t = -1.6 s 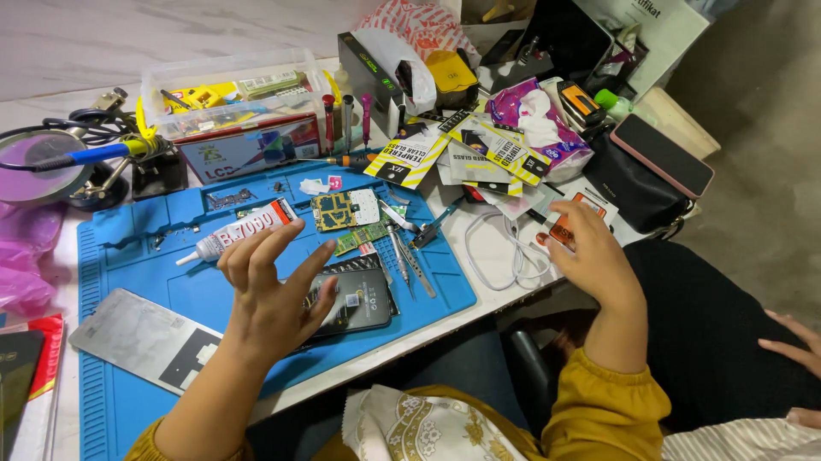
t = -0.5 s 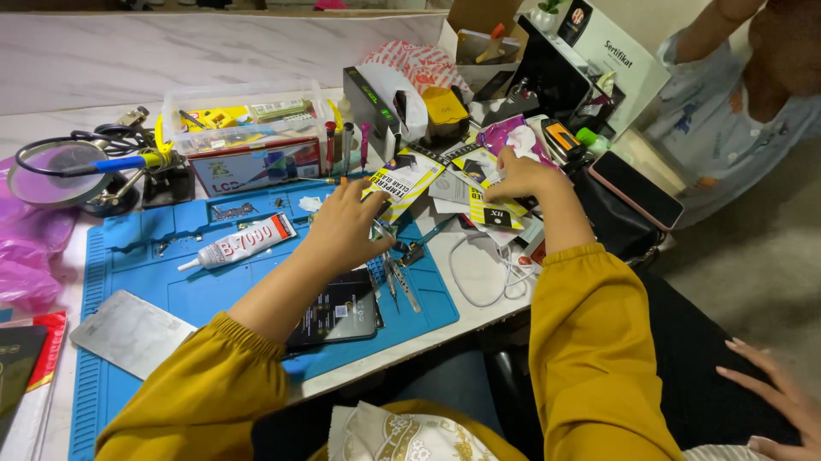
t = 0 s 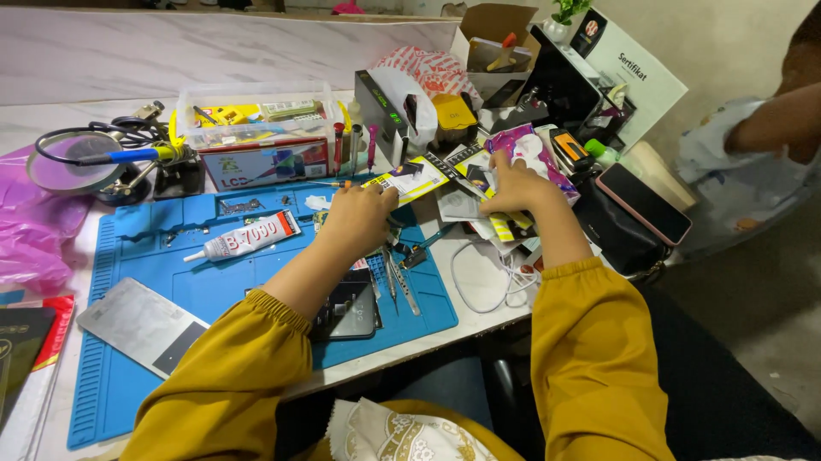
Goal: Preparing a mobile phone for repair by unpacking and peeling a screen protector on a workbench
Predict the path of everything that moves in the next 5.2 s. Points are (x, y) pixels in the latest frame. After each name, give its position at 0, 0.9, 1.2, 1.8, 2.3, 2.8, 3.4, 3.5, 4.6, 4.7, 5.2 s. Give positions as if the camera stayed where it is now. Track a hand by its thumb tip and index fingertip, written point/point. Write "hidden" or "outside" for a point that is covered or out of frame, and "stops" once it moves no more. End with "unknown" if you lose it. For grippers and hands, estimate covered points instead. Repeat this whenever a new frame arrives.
yellow and white tempered glass package: (410, 181) (363, 219) (341, 243) hidden hidden hidden hidden hidden hidden hidden hidden
bunch of tempered glass packages: (485, 192) (425, 172) (310, 193) (325, 196) (304, 195) (473, 200) (554, 272) (551, 271) (504, 299) stops
stack of white protector sleeves: (454, 229) (454, 229) (454, 229) (454, 229) (454, 229) (454, 229) (454, 229) (454, 229) (437, 194) (407, 191) (173, 230)
left hand: (381, 223)/(393, 198) (337, 217)/(352, 197) (298, 207)/(317, 203) (260, 195)/(272, 179) (322, 231)/(290, 183) (290, 215)/(258, 167) (300, 212)/(262, 163) (299, 211)/(262, 163) (304, 216)/(286, 174) (318, 222)/(308, 180) (241, 202)/(299, 173)
right hand: (475, 215)/(493, 171) (442, 215)/(453, 148) (328, 249)/(336, 186) (381, 196)/(423, 138) (320, 242)/(366, 160) (482, 257)/(554, 173) (544, 262)/(589, 243) (540, 258)/(585, 245) (522, 200)/(521, 183) (511, 192)/(514, 173) (314, 209)/(311, 198)

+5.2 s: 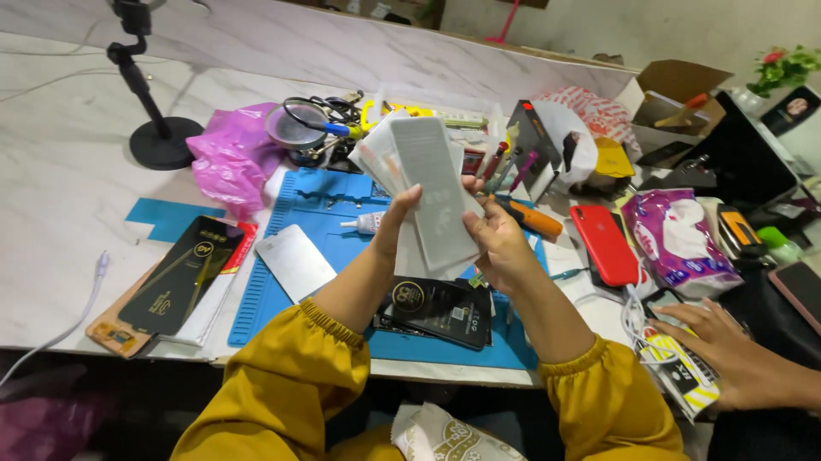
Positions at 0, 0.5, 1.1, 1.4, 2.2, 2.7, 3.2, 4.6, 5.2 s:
stack of white protector sleeves: (421, 186) (426, 181) (437, 184) (434, 182) (388, 178) (389, 176) (354, 158) hidden hidden
black ESD screen protector: hidden hidden (447, 234) (452, 230) (470, 199) (465, 192) (463, 266) (408, 286) (426, 282)
left hand: (422, 184)/(470, 172) (402, 166)/(448, 173) (418, 168)/(435, 178) (421, 174)/(427, 178) (380, 158)/(356, 164) (386, 157)/(366, 161) (331, 140)/(348, 142) unknown
right hand: (465, 208)/(462, 198) (443, 240)/(445, 236) (458, 230)/(461, 233) (463, 225)/(460, 233) (518, 212)/(513, 215) (479, 208)/(492, 204) (461, 236)/(458, 233) (405, 309)/(396, 269) (500, 266)/(498, 252)

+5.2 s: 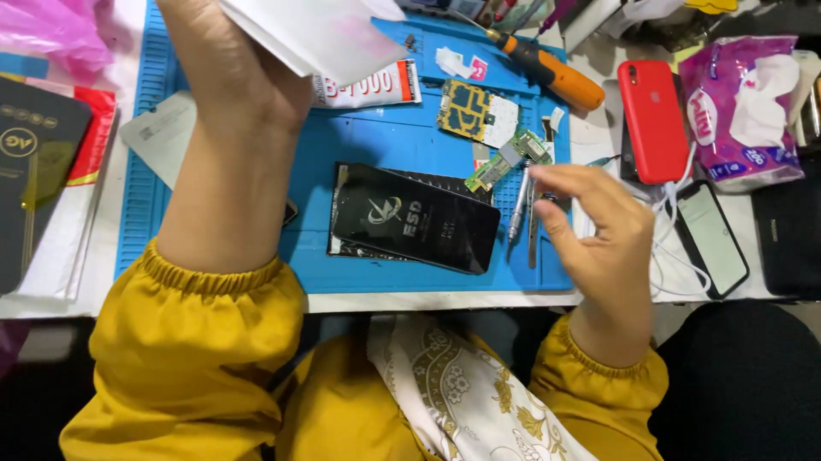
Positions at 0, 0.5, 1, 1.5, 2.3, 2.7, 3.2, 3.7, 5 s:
stack of white protector sleeves: hidden hidden (314, 21) (375, 55) (351, 57) (330, 30) outside (318, 3) (368, 11)
black ESD screen protector: (416, 218) (423, 221) (452, 199) (527, 221) (495, 259) (384, 82) (372, 166) (402, 100) hidden
right hand: (532, 200)/(531, 176) (502, 249)/(505, 219) (498, 232)/(513, 184) (558, 220)/(606, 206) (451, 150)/(469, 160) (403, 102)/(420, 47) (427, 194)/(410, 163) (426, 124)/(447, 116) (505, 60)/(528, 14)

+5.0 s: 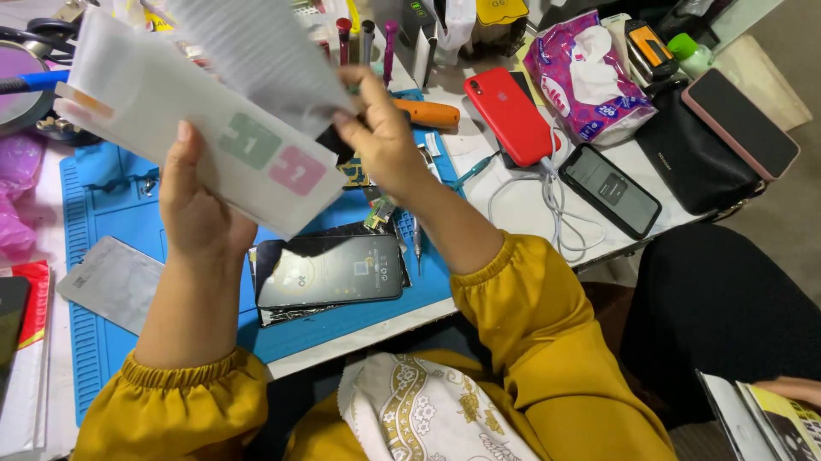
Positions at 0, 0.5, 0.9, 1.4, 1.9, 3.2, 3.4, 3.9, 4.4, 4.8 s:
stack of white protector sleeves: (205, 122) (214, 140) (197, 150) (201, 155) (213, 140) (292, 196) (290, 197) (241, 168) (126, 172) (246, 179)
clear screen protector with orange tab: hidden hidden hidden hidden hidden (452, 21) (445, 23) (396, 46) (357, 69) (412, 67)
left hand: (185, 124)/(197, 86) (185, 138)/(239, 93) (135, 119)/(209, 83) (136, 109)/(239, 98) (187, 137)/(269, 99) (272, 237)/(345, 199) (270, 241)/(346, 200) (212, 227)/(292, 182) (81, 207)/(192, 126) (240, 268)/(286, 205)
right hand: (337, 114)/(335, 78) (306, 145)/(297, 120) (286, 201)/(286, 203) (289, 210)/(300, 205) (298, 183)/(294, 186) (510, 19)/(511, 27) (504, 22)/(504, 31) (457, 40)/(472, 32) (398, 109)/(436, 24) (469, 67)/(513, 23)

